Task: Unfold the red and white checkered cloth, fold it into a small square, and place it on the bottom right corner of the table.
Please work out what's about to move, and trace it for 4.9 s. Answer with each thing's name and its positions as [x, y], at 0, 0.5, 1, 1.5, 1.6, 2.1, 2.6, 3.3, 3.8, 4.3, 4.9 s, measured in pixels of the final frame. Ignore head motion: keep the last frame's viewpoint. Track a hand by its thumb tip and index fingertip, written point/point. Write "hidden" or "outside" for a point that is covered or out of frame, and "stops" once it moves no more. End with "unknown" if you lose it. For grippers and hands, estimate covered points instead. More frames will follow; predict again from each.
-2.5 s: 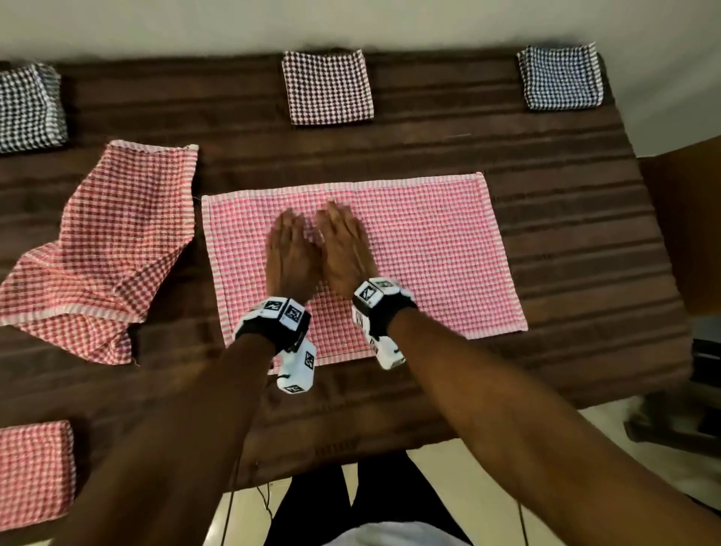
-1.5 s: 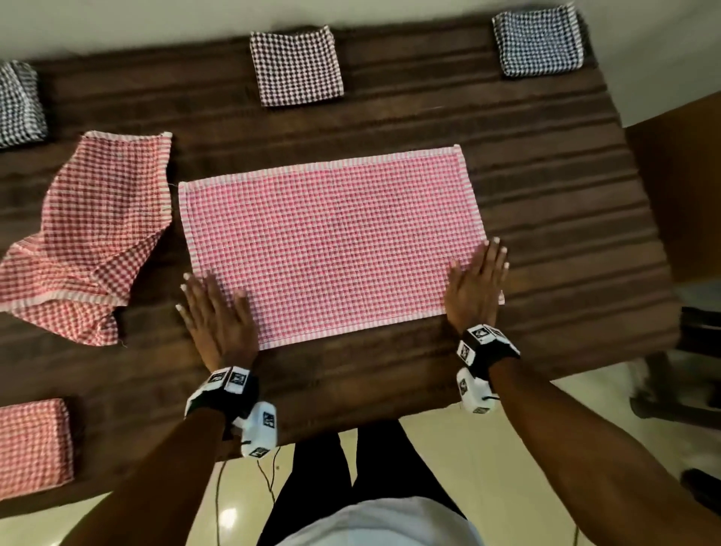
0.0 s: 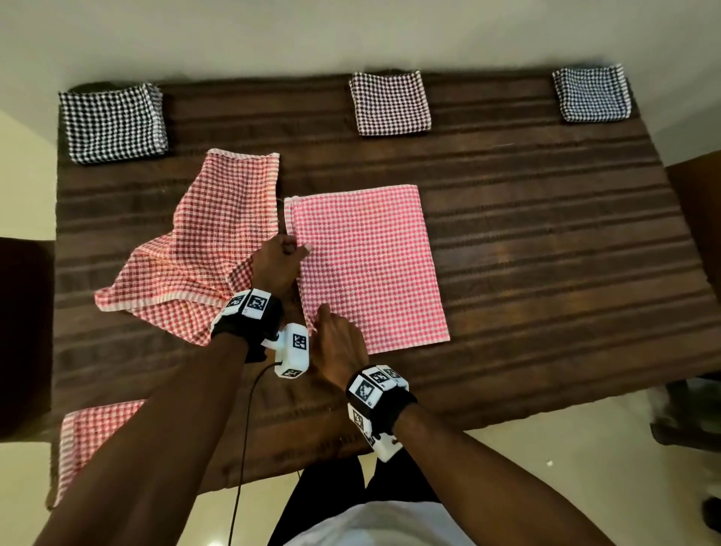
pink and white checkered cloth: [366, 268] [361, 270] [361, 270] [361, 270] [361, 270] [370, 274] [388, 311] [379, 291] [377, 289] stops
left hand: [310, 244]/[296, 244] [298, 239]/[289, 233] [326, 232]/[304, 205] [341, 292]/[320, 266] [330, 296]/[308, 270] [405, 362]/[377, 313] [365, 387]/[376, 362] [315, 280]/[304, 280] [309, 273]/[297, 263] [353, 298]/[330, 270] [395, 309]/[378, 283]
right hand: [311, 335]/[326, 300] [354, 273]/[365, 266] [390, 213]/[393, 186] [392, 289]/[403, 260] [431, 285]/[449, 259] [432, 318]/[449, 283] [472, 399]/[472, 369] [428, 249]/[415, 239] [423, 242]/[418, 227] [398, 276]/[399, 245] [430, 271]/[443, 270]

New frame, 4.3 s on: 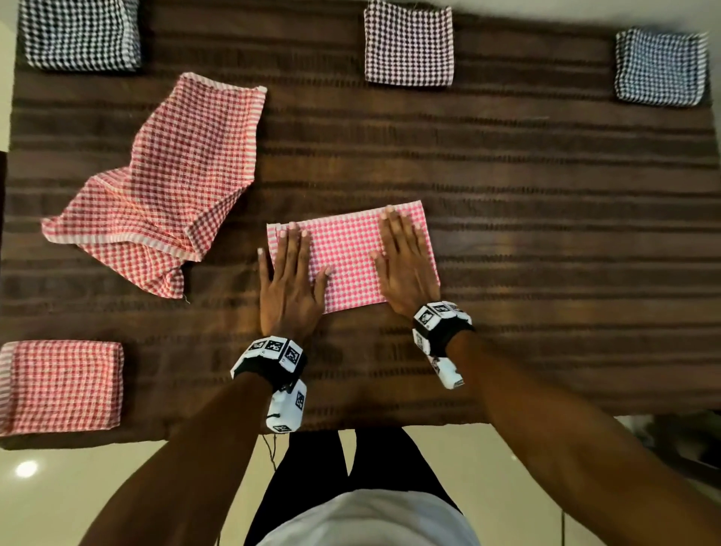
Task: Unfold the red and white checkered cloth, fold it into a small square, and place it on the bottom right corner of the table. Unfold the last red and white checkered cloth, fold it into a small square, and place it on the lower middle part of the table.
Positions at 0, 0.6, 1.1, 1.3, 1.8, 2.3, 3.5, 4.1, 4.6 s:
pink and white checkered cloth: [353, 259] [350, 259] [320, 260] [318, 267] [318, 268] [320, 284] [435, 373] stops
red and white checkered cloth: [171, 186] [171, 186] [171, 186] [171, 186] [171, 186] [171, 186] [171, 186] [171, 186] [186, 175]
left hand: [323, 269]/[303, 234] [368, 288]/[356, 257] [301, 216]/[294, 199] [302, 226]/[295, 224] [289, 234]/[285, 226] [304, 245]/[284, 231] [391, 368]/[352, 366] [191, 274]/[159, 252] [185, 239]/[177, 223]
right hand: [379, 252]/[387, 217] [415, 253]/[431, 254] [316, 284]/[321, 266] [294, 299]/[300, 282] [277, 265]/[329, 234] [331, 303]/[367, 291] [467, 369]/[482, 345] [254, 279]/[239, 238] [251, 218]/[229, 195]

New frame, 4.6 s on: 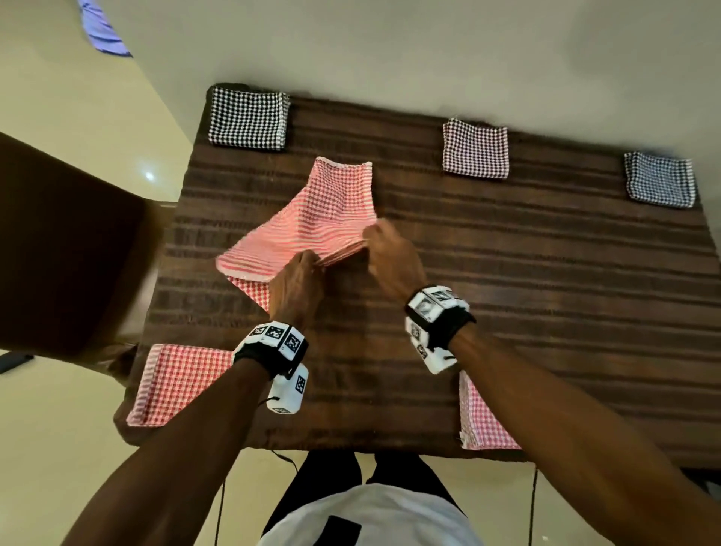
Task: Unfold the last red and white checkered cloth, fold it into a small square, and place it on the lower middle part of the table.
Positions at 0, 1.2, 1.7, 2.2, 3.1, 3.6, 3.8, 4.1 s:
red and white checkered cloth: [312, 225] [546, 160] [478, 278] [469, 283] stops
left hand: [321, 272]/[314, 259] [417, 137]/[401, 144] [401, 334]/[395, 335] [432, 278]/[417, 264] [447, 245]/[440, 224] [462, 269]/[452, 245] [451, 299]/[441, 272] [426, 305]/[407, 279]
right hand: [379, 260]/[365, 242] outside [616, 351]/[606, 337] [585, 297]/[594, 282] [460, 243]/[460, 220] [495, 282]/[510, 255] [506, 309]/[520, 281] [589, 332]/[607, 326]

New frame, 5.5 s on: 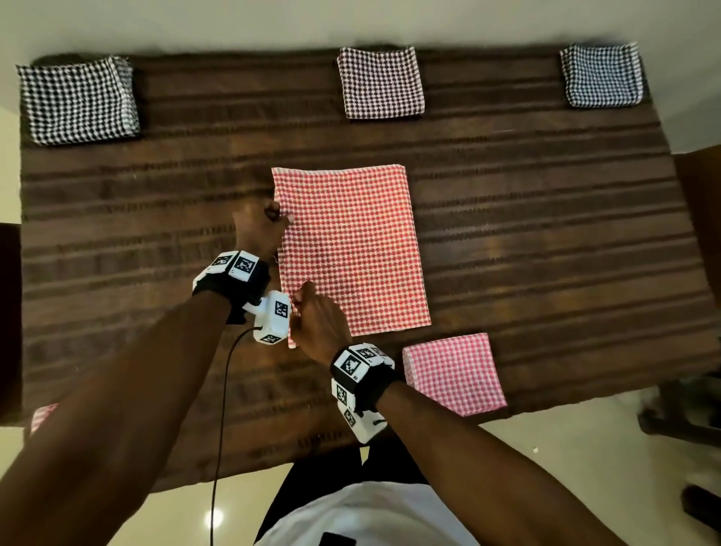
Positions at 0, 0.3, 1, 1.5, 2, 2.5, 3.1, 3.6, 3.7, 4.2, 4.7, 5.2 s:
red and white checkered cloth: [351, 250] [350, 251] [350, 249] [350, 249] [350, 249] [355, 253] [355, 251] [346, 237] stops
left hand: [290, 216]/[281, 214] [283, 212]/[271, 205] [320, 221]/[296, 191] [318, 275]/[297, 244] [361, 325]/[329, 284] [301, 340]/[313, 312] [306, 259]/[294, 250] [285, 209]/[277, 210] [287, 209]/[276, 207] [327, 244]/[311, 220] [359, 256]/[346, 226] [357, 249]/[350, 231]
right hand: [284, 323]/[302, 290] [290, 312]/[300, 295] [389, 200]/[410, 174] [394, 257]/[420, 230] [395, 302]/[422, 281] [411, 325]/[418, 313] [420, 232]/[420, 227] [403, 196]/[401, 186] [402, 195]/[402, 186] [337, 241]/[338, 206] [409, 227]/[424, 215] [383, 226]/[389, 224]

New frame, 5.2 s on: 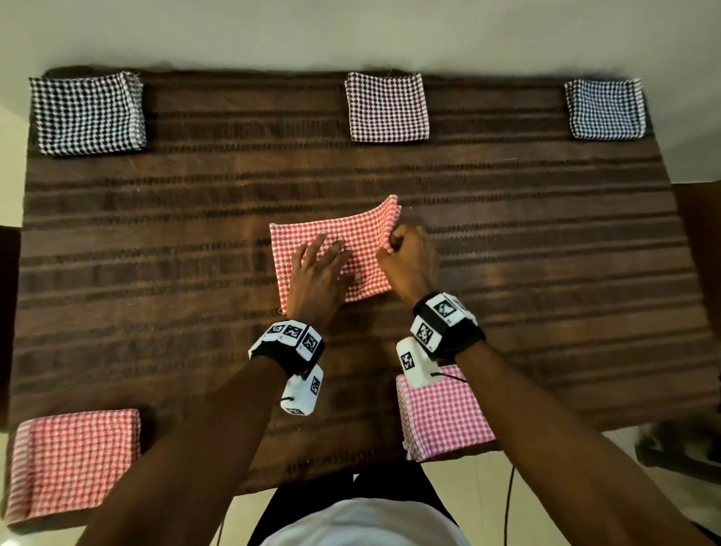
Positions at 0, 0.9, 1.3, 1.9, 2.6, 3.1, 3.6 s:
red and white checkered cloth: [340, 257] [313, 265] [316, 267] [338, 294] [549, 312] [655, 364] [649, 360]
left hand: [355, 272]/[348, 253] [282, 235]/[279, 228] [297, 234]/[283, 225] [351, 268]/[343, 247] [570, 312]/[557, 300] [660, 381]/[638, 382] [650, 384]/[639, 395]
right hand: [381, 251]/[387, 249] [273, 261]/[315, 230] [301, 300]/[348, 277] [350, 267]/[365, 232] [577, 332]/[575, 325] [706, 349]/[692, 334] [702, 349]/[700, 353]

